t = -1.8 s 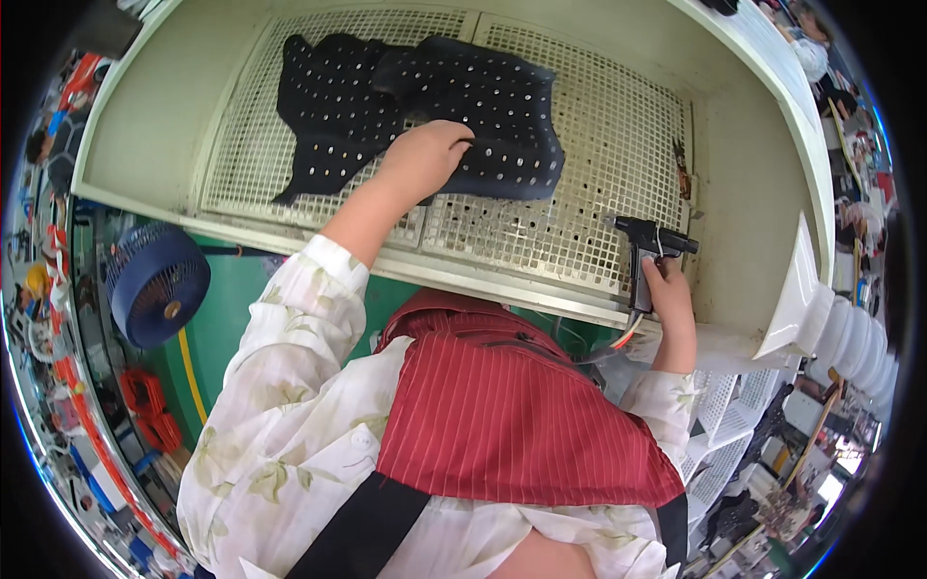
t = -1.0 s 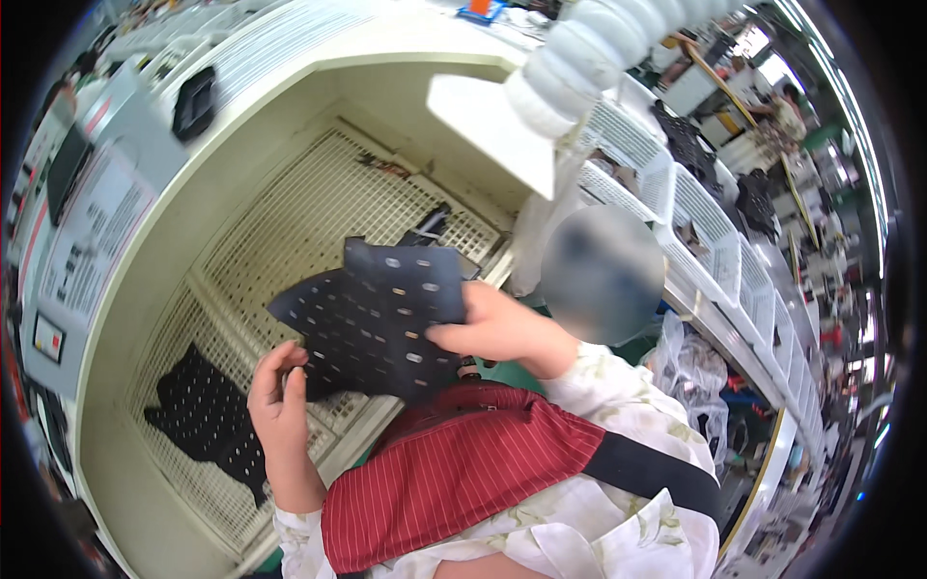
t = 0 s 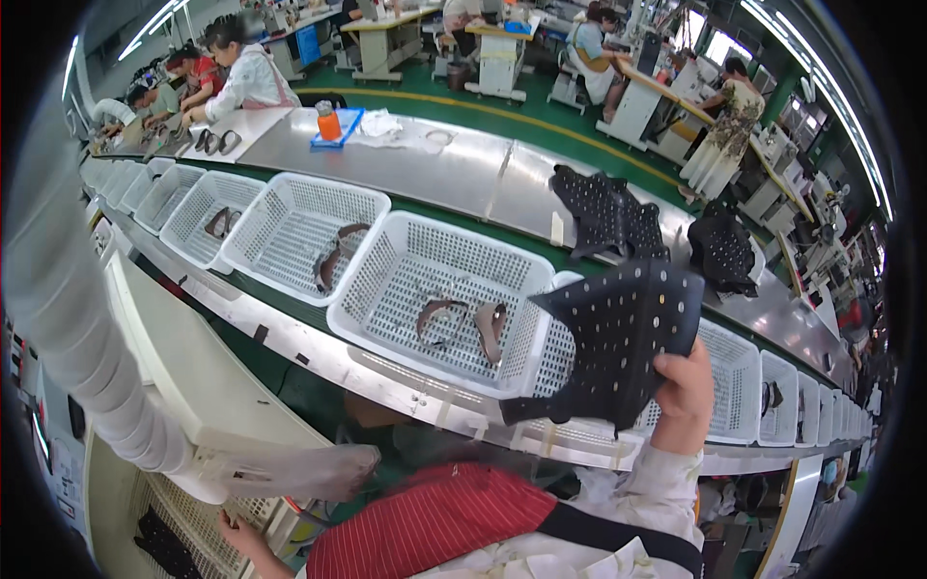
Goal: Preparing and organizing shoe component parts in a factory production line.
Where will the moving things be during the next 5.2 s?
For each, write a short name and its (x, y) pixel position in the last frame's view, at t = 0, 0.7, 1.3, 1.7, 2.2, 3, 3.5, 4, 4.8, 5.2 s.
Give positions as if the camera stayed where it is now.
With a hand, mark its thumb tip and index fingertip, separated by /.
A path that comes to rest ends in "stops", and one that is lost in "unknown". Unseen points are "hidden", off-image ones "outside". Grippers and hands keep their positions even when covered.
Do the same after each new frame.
black studded shoe upper piece: (616, 342) (557, 165) (545, 200) (505, 226) hidden hidden hidden hidden hidden hidden
black studded shoe upper piece: (165, 546) (165, 546) (165, 546) (165, 546) (165, 546) (159, 549) (188, 545) (200, 538) stops
black spray gun with hose: (242, 457) (242, 457) (242, 457) (242, 457) (242, 457) (242, 457) (268, 428) (230, 455) (148, 522) (147, 498)
left hand: (231, 516)/(217, 510) (225, 522)/(214, 526) (242, 522)/(219, 514) (252, 526)/(233, 520) (224, 566)/(207, 558) (180, 557)/(168, 550) (243, 560)/(224, 543) (179, 557)/(171, 548) (192, 560)/(181, 546) (194, 556)/(182, 546)
right hand: (657, 361)/(649, 313) (563, 179)/(569, 173) (576, 213)/(588, 219) (507, 263)/(509, 268) (352, 518)/(344, 514) (261, 547)/(254, 537) (291, 454)/(294, 439) (245, 486)/(243, 473) (155, 547)/(152, 533) (155, 525)/(149, 510)

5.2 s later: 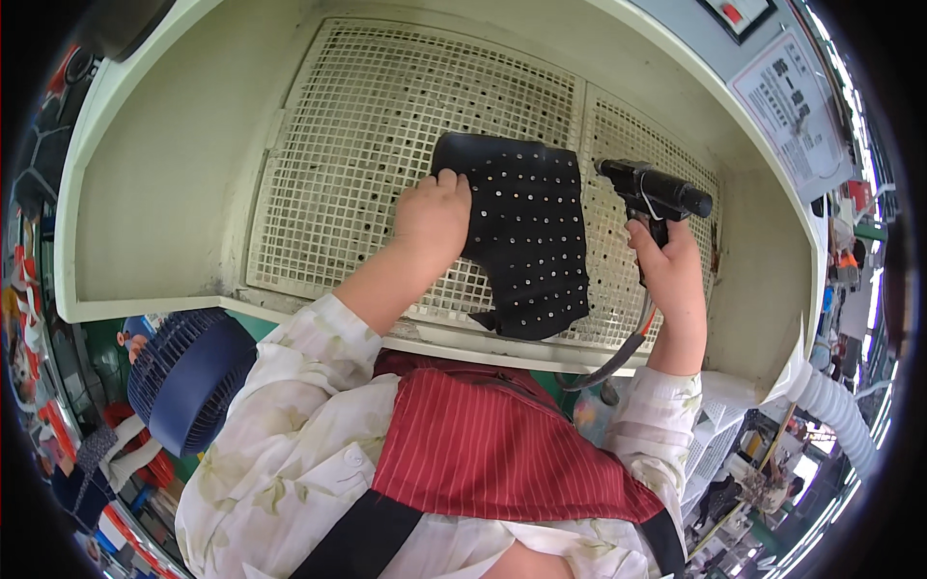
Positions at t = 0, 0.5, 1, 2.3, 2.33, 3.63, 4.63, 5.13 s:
black studded shoe upper piece: (523, 227) (521, 227) (518, 236) (520, 237) (518, 232) (552, 233) (554, 237) (619, 269)
black spray gun with hose: (652, 193) (658, 217) (656, 314) (662, 331) (662, 333) (645, 340) (663, 323) (662, 301)
left hand: (460, 212)/(456, 179) (457, 214)/(458, 171) (509, 318)/(498, 296) (444, 195)/(426, 165) (439, 188)/(423, 156) (546, 141)/(556, 108) (525, 156)/(539, 119) (630, 209)/(671, 176)
right hand: (633, 224)/(641, 202) (643, 250)/(653, 231) (647, 344)/(653, 326) (649, 360)/(653, 340) (650, 362)/(654, 340) (629, 369)/(634, 342) (650, 353)/(652, 336) (655, 316)/(650, 310)

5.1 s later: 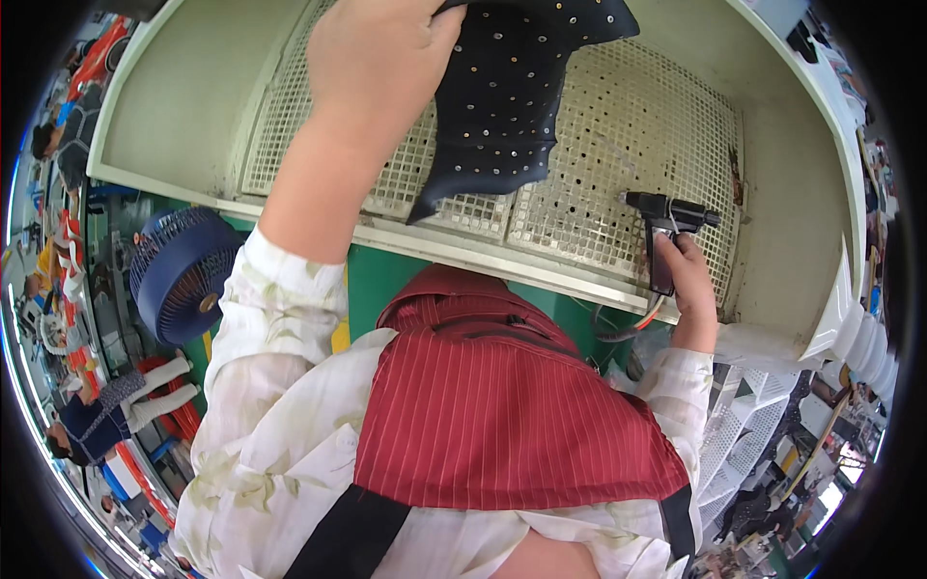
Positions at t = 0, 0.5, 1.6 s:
black studded shoe upper piece: (503, 80) (748, 121) (686, 507)
right hand: (660, 234)/(656, 232) (533, 257)/(559, 199) (704, 541)/(719, 529)

